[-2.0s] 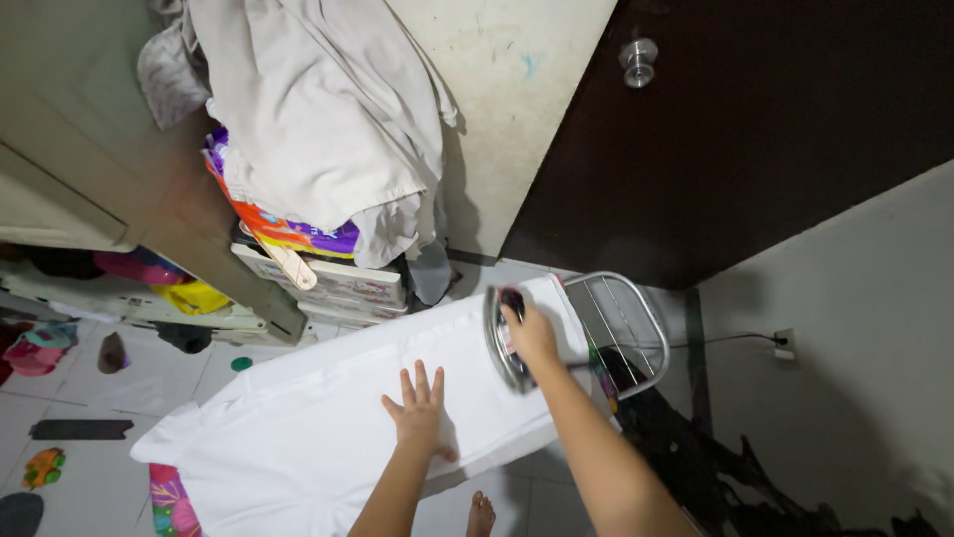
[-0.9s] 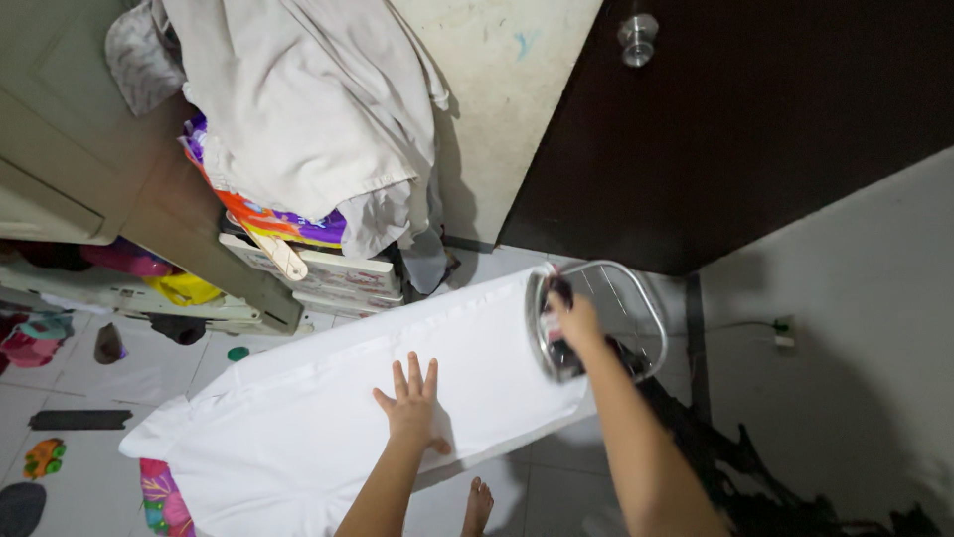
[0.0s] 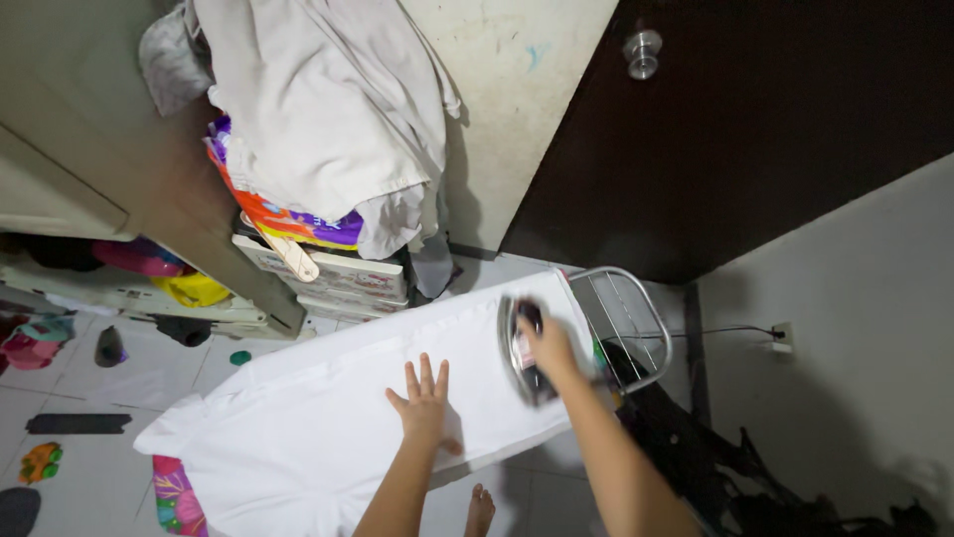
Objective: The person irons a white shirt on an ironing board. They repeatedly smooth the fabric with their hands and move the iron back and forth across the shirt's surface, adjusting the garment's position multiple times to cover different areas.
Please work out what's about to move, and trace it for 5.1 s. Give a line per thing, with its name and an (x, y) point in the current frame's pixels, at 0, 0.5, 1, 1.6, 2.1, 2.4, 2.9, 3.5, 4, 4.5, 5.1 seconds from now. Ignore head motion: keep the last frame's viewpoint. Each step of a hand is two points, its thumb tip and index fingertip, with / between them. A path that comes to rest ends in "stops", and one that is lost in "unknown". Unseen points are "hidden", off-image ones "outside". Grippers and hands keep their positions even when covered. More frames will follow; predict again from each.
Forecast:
black and silver clothes iron: (525, 349) (547, 334) (572, 404) (565, 324) (507, 352) (501, 334) (487, 372) (474, 436) (472, 327) (564, 315) (554, 320)
white shirt: (368, 406) (362, 414) (363, 410) (367, 408) (372, 407) (375, 403) (389, 400) (384, 399) (388, 395) (382, 393) (376, 403)
left hand: (454, 459)/(440, 359) (457, 465)/(442, 365) (456, 461)/(441, 361) (453, 462)/(439, 363) (457, 456)/(444, 359) (433, 428)/(410, 357) (392, 472)/(362, 383) (385, 472)/(355, 384) stops
right hand: (517, 321)/(531, 330) (545, 306)/(562, 318) (575, 382)/(586, 379) (558, 295)/(567, 303) (503, 327)/(517, 324) (491, 307)/(507, 310) (482, 347)/(496, 344) (467, 414)/(481, 411) (464, 301)/(486, 308) (559, 291)/(574, 298) (547, 293)/(564, 302)

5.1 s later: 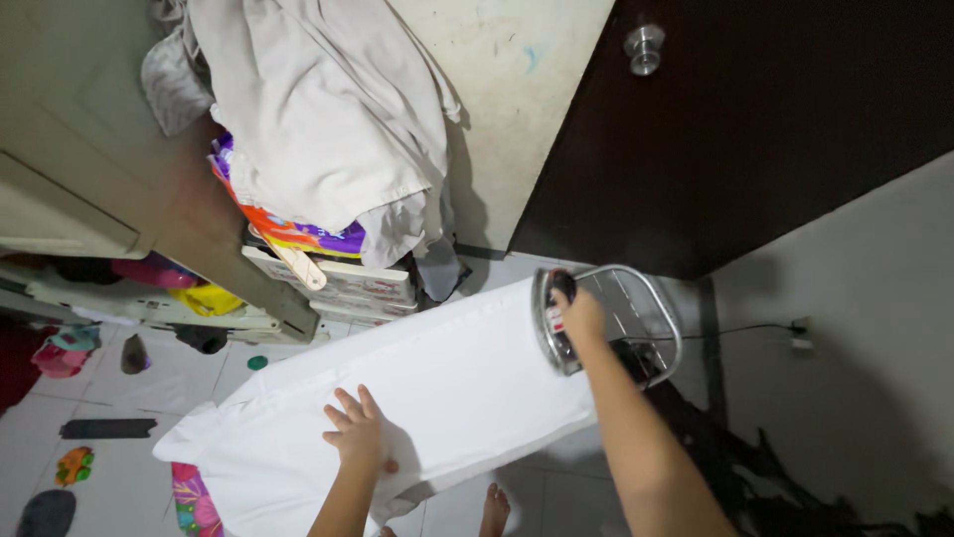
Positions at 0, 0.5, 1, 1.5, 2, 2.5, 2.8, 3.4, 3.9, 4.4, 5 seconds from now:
black and silver clothes iron: (558, 319) (472, 376) (578, 329) (531, 405) (495, 425) (470, 353) (377, 415) (279, 457) (272, 474) (255, 461) (320, 451)
white shirt: (380, 406) (389, 406) (393, 404) (392, 405) (400, 402) (404, 401) (410, 407) (422, 407) (423, 398) stops
left hand: (394, 472)/(357, 386) (401, 467)/(365, 383) (403, 469)/(366, 386) (404, 470)/(367, 389) (404, 466)/(371, 394) (273, 479)/(231, 467) (249, 474)/(245, 486) (249, 479)/(260, 481) (260, 482)/(266, 483) (261, 483)/(263, 488) (266, 481)/(262, 496)
right hand: (550, 292)/(568, 300) (463, 363)/(483, 359) (567, 303)/(583, 310) (529, 385)/(550, 390) (482, 413)/(503, 410) (456, 325)/(475, 335) (355, 398)/(380, 399) (243, 458)/(264, 439) (238, 481)/(258, 459) (222, 465)/(242, 440) (292, 449)/(313, 435)

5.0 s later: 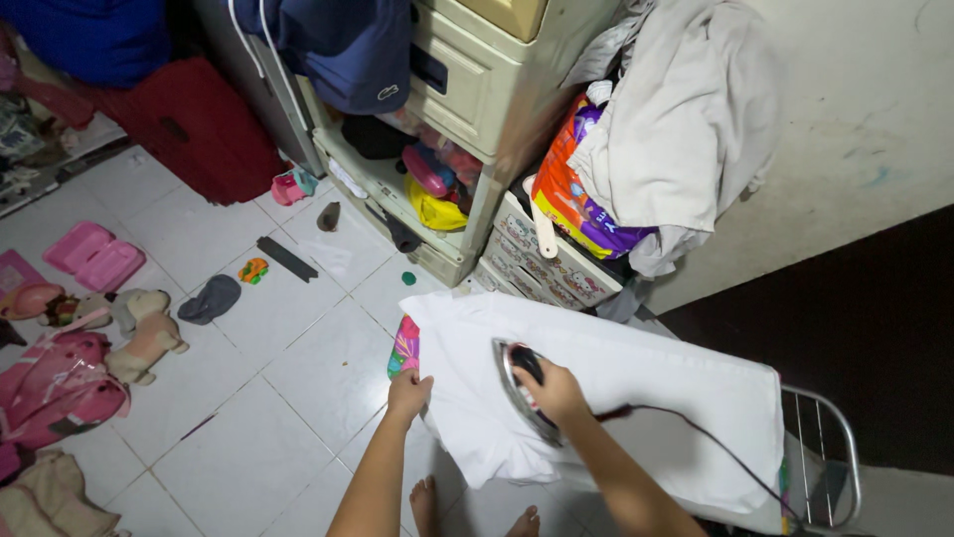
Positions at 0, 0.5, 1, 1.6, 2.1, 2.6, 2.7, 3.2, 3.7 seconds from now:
black and silver clothes iron: (528, 388) (520, 370) (520, 346) (459, 371) (504, 408) (572, 413) (590, 415) (497, 354) (648, 409)
left hand: (432, 378)/(422, 387) (434, 379)/(424, 388) (433, 380)/(426, 388) (421, 376)/(424, 383) (415, 378)/(412, 366) (428, 368)/(423, 379) (427, 368)/(424, 379) (430, 370)/(422, 381) (428, 362)/(415, 362)
right hand: (514, 371)/(523, 372) (506, 351)/(513, 345) (507, 321)/(518, 328) (442, 356)/(450, 353) (489, 411)/(497, 402) (562, 403)/(568, 395) (580, 398)/(582, 388) (479, 335)/(490, 329) (643, 395)/(648, 401)

